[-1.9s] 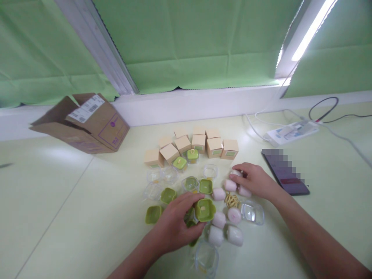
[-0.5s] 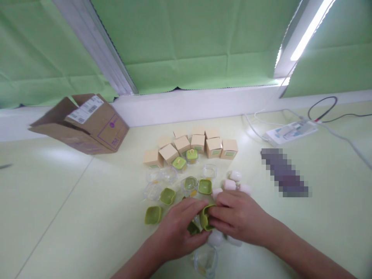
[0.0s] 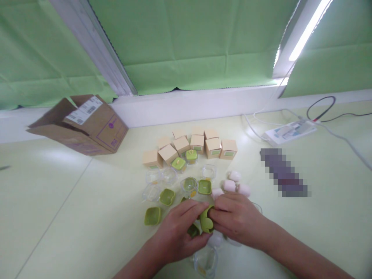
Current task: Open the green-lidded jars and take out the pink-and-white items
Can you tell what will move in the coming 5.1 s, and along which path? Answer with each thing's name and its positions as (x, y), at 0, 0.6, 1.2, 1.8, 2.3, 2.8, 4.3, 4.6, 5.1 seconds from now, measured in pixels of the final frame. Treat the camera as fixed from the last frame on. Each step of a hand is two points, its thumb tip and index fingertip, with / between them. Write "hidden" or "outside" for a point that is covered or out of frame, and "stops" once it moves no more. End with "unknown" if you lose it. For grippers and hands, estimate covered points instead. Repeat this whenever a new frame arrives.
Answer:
green square lid: (207, 220) (207, 224) (207, 223) (208, 224) (206, 216) (206, 214) (202, 218) stops
yellow ring-topped pin: hidden hidden hidden hidden (221, 206) (228, 198) (228, 199) (229, 199) hidden
left hand: (205, 230)/(211, 208) (205, 231)/(213, 209) (206, 231)/(212, 209) (205, 233)/(212, 210) (203, 228)/(208, 207) (200, 225)/(206, 204) (196, 231)/(201, 213) (194, 231)/(199, 213) (197, 231)/(197, 207)
right hand: (208, 217)/(217, 224) (208, 222)/(217, 228) (208, 220)/(218, 227) (217, 222)/(218, 229) (226, 207)/(224, 209) (230, 197)/(235, 203) (235, 197)/(237, 204) (232, 197)/(235, 203) (230, 193)/(235, 198)

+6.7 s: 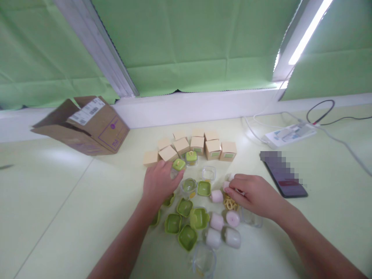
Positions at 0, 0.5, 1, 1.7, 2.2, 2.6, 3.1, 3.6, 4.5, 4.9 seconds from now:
green square lid: (178, 164) (179, 165) (178, 163) (206, 195) (214, 206) (216, 208) (216, 207) (216, 203) (231, 187) (231, 187)
clear plastic jar: (176, 172) (176, 172) (173, 170) (195, 195) (203, 206) (204, 207) (202, 208) (200, 206) (186, 177) (179, 168)
pink-and-white cylinder: hidden hidden hidden hidden hidden hidden (203, 211) (207, 206) (222, 191) (222, 192)
yellow ring-topped pin: (178, 162) (179, 162) (179, 161) (210, 195) (227, 205) (223, 205) hidden hidden hidden hidden
left hand: (182, 170)/(173, 167) (182, 170)/(172, 169) (179, 171)/(175, 161) (198, 209)/(203, 185) (208, 222)/(212, 197) (209, 222)/(212, 197) (207, 220)/(210, 200) (204, 216)/(207, 194) (185, 185)/(186, 167) (181, 174)/(178, 160)
right hand: (228, 190)/(235, 197) (228, 190)/(235, 198) (226, 191)/(234, 198) (225, 198)/(225, 193) (221, 216)/(227, 209) (220, 209)/(223, 215) (220, 206)/(223, 214) (221, 198)/(224, 209) (231, 179)/(231, 195) (232, 179)/(231, 196)

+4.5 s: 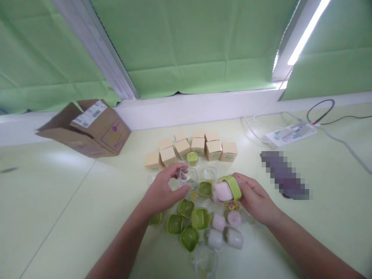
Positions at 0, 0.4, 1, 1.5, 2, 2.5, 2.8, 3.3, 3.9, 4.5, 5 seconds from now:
green square lid: (232, 187) (232, 187) (232, 187) (231, 189) (224, 203) (223, 210) (221, 207) (206, 204) (208, 205) stops
clear plastic jar: (188, 177) (180, 169) (180, 172) stops
pink-and-white cylinder: (223, 191) (223, 192) (223, 191) (222, 195) (216, 210) (213, 216) (215, 218) (216, 204) (219, 204) (219, 205) (217, 208)
left hand: (187, 185)/(187, 167) (183, 174)/(179, 161) (182, 177)/(179, 166) (183, 180)/(185, 166) (204, 212)/(218, 194) (208, 221)/(225, 203) (207, 224)/(223, 202) (207, 217)/(211, 196) (211, 218)/(215, 197) (209, 208)/(215, 196) (207, 210)/(209, 212)
right hand: (232, 179)/(232, 195) (232, 179)/(232, 196) (232, 179)/(231, 194) (228, 180)/(225, 197) (219, 192)/(219, 210) (216, 196)/(214, 216) (215, 196)/(215, 212) (222, 204)/(219, 201) (215, 217)/(213, 198) (212, 219)/(216, 202) (214, 219)/(216, 209)

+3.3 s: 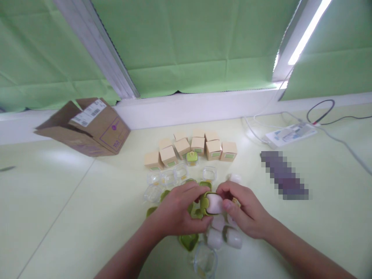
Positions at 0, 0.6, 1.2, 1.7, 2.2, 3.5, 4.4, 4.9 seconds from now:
green square lid: (205, 204) (208, 204) (208, 200) (207, 202) (208, 203) (209, 204) (203, 189) (203, 189)
pink-and-white cylinder: (215, 204) (218, 204) (218, 205) (217, 208) (215, 210) (221, 206) (233, 184) (227, 180)
left hand: (206, 217)/(210, 195) (210, 218)/(215, 197) (208, 208)/(215, 196) (206, 210)/(208, 212) (205, 214)/(213, 208) (207, 217)/(213, 195) (199, 200)/(201, 182) (200, 200)/(200, 181)
right hand: (221, 203)/(219, 201) (214, 217)/(212, 198) (211, 219)/(216, 202) (213, 219)/(216, 209) (212, 219)/(213, 211) (216, 215)/(218, 200) (232, 184)/(232, 180) (226, 184)/(226, 176)

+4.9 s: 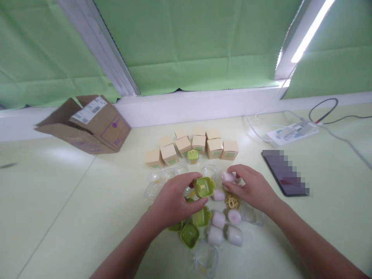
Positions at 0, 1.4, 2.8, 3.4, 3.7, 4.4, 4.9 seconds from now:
green square lid: (205, 187) (208, 191) (214, 204) (215, 204) (215, 204) (214, 206) (216, 209)
pink-and-white cylinder: (228, 178) (221, 180) stops
left hand: (201, 197)/(202, 178) (205, 202)/(207, 183) (214, 217)/(219, 196) (215, 217)/(220, 196) (215, 218)/(220, 196) (215, 218)/(221, 197) (217, 223)/(219, 202)
right hand: (227, 182)/(227, 174) (225, 193)/(224, 195) (218, 203)/(221, 209) (217, 204)/(220, 208) (218, 205)/(221, 209) (221, 206)/(222, 210) (227, 211)/(228, 214)

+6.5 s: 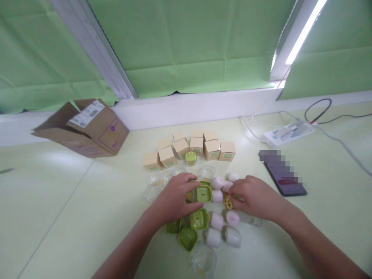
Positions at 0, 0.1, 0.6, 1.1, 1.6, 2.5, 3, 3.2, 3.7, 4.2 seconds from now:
green square lid: (203, 194) (202, 195) (200, 200) (204, 203) stops
left hand: (200, 204)/(201, 188) (199, 206)/(201, 189) (197, 209)/(201, 191) (197, 202)/(201, 189) (196, 191)/(197, 184) (192, 163)/(190, 152) (194, 163)/(191, 156) (193, 163)/(192, 155) (193, 163)/(192, 153) (198, 171)/(197, 157)
right hand: (235, 197)/(237, 201) (235, 197)/(237, 202) (232, 196)/(236, 201) (227, 195)/(232, 201) (225, 198)/(231, 205) stops

